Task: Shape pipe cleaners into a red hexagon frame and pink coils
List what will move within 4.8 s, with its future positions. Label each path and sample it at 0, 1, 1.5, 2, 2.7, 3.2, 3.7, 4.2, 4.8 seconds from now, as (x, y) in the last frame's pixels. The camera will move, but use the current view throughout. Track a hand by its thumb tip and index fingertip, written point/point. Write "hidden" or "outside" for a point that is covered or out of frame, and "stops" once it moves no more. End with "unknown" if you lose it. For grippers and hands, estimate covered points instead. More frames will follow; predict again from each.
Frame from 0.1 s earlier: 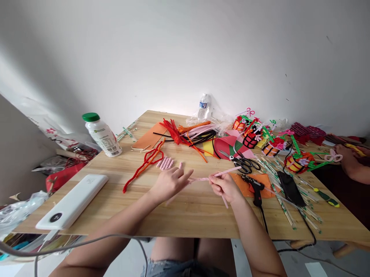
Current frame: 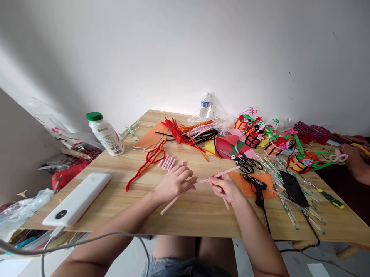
left hand: (194, 185)/(196, 179) (191, 182)/(189, 180) (191, 187)/(202, 184) (191, 181)/(191, 180) (192, 180)/(189, 164) (195, 181)/(193, 180) (189, 175)/(186, 185) (191, 183)/(190, 184) (191, 175)/(189, 188)

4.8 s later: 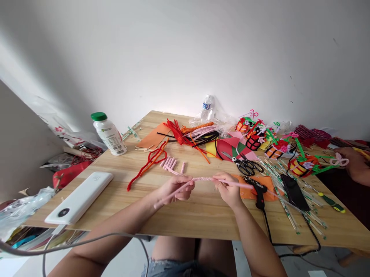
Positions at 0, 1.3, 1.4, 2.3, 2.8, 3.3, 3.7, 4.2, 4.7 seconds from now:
twisted pair of pink pipe cleaners: (203, 179) (200, 178) (203, 177) (204, 178) (200, 179) (203, 175) (204, 178) (202, 180) (206, 172)
left hand: (193, 176)/(190, 188) (189, 177)/(186, 175) (190, 177)/(188, 175) (193, 182)/(197, 178) (192, 175)/(183, 182) (189, 176)/(192, 179) (193, 183)/(201, 179) (194, 184)/(195, 183) (167, 168)/(172, 165)
right hand: (213, 179)/(214, 179) (212, 181)/(211, 183) (214, 178)/(213, 179) (213, 175)/(214, 178) (213, 181)/(212, 181) (215, 173)/(215, 176) (214, 175)/(215, 177) (211, 176)/(213, 179) (219, 172)/(219, 173)

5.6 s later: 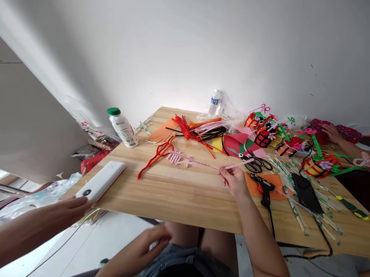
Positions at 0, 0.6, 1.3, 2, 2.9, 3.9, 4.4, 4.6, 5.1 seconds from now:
twisted pair of pink pipe cleaners: (206, 165) (208, 168) (214, 166) (210, 168) (210, 169) (210, 164) (209, 170) (209, 167) (208, 164)
right hand: (219, 168)/(220, 169) (220, 171)/(218, 171) (231, 166)/(228, 162) (227, 173)/(220, 169) (221, 170)/(220, 166) (225, 170)/(220, 167) (218, 171)/(217, 169) (221, 169)/(220, 167) (224, 174)/(219, 171)

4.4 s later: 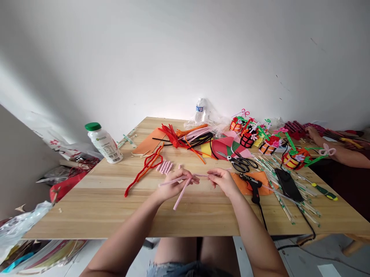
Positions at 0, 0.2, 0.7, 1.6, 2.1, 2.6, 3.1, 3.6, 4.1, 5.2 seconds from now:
twisted pair of pink pipe cleaners: (200, 175) (200, 173) (198, 170) (196, 169) (203, 167) (200, 164) (200, 166) (202, 168) (199, 170) (197, 170)
left hand: (192, 181)/(192, 179) (189, 172)/(188, 173) (184, 166)/(180, 171) (183, 164)/(180, 172) (194, 173)/(191, 174) (190, 168)/(190, 166) (188, 165)/(185, 172) (191, 164)/(187, 172) (187, 164)/(186, 167) (184, 163)/(182, 171)
right hand: (208, 176)/(208, 173) (211, 173)/(210, 171) (214, 177)/(209, 175) (209, 176)/(212, 175) (215, 169)/(217, 169) (214, 169)/(215, 167) (216, 168)/(213, 165) (219, 167)/(221, 162) (214, 172)/(212, 165) (210, 171)/(208, 170)

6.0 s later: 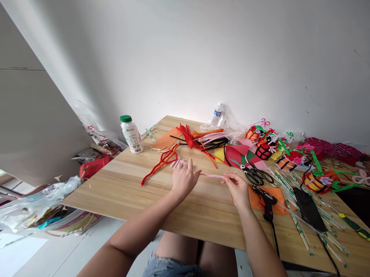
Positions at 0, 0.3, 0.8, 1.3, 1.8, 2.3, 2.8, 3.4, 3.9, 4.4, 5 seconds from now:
twisted pair of pink pipe cleaners: (212, 175) (211, 180) (208, 181) (205, 185) stops
left hand: (199, 170)/(192, 160) (208, 181)/(212, 172) (210, 183)/(212, 183) (210, 185)/(209, 190) (209, 187)/(211, 186) (207, 185)/(211, 183) (210, 190)/(211, 190) (207, 186)/(212, 184) (209, 188)/(210, 190) (208, 186)/(213, 184) (206, 187)/(212, 186)
right hand: (224, 176)/(224, 175) (218, 179)/(218, 179) (217, 181)/(219, 180) (215, 188)/(210, 187) (216, 185)/(213, 184) (224, 182)/(221, 185) (212, 190)/(213, 191) (223, 179)/(222, 179) (213, 187)/(208, 187) (221, 181)/(219, 183) (214, 187)/(210, 183)

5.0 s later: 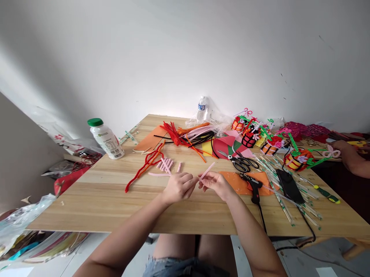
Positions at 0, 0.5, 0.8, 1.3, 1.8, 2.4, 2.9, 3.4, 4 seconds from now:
left hand: (194, 182)/(199, 180) (199, 182)/(199, 188) (199, 181)/(200, 186) (196, 181)/(201, 181) (196, 179)/(199, 182) (195, 183)/(201, 178) (196, 182)/(195, 189) (195, 180)/(202, 175) (197, 182)/(197, 187)
right hand: (202, 181)/(198, 177) (203, 183)/(198, 182) (202, 182)/(202, 192) (202, 180)/(200, 174) (204, 180)/(198, 185) (203, 178)/(199, 174) (200, 189)/(192, 187) (205, 175)/(204, 172) (202, 182)/(197, 183)

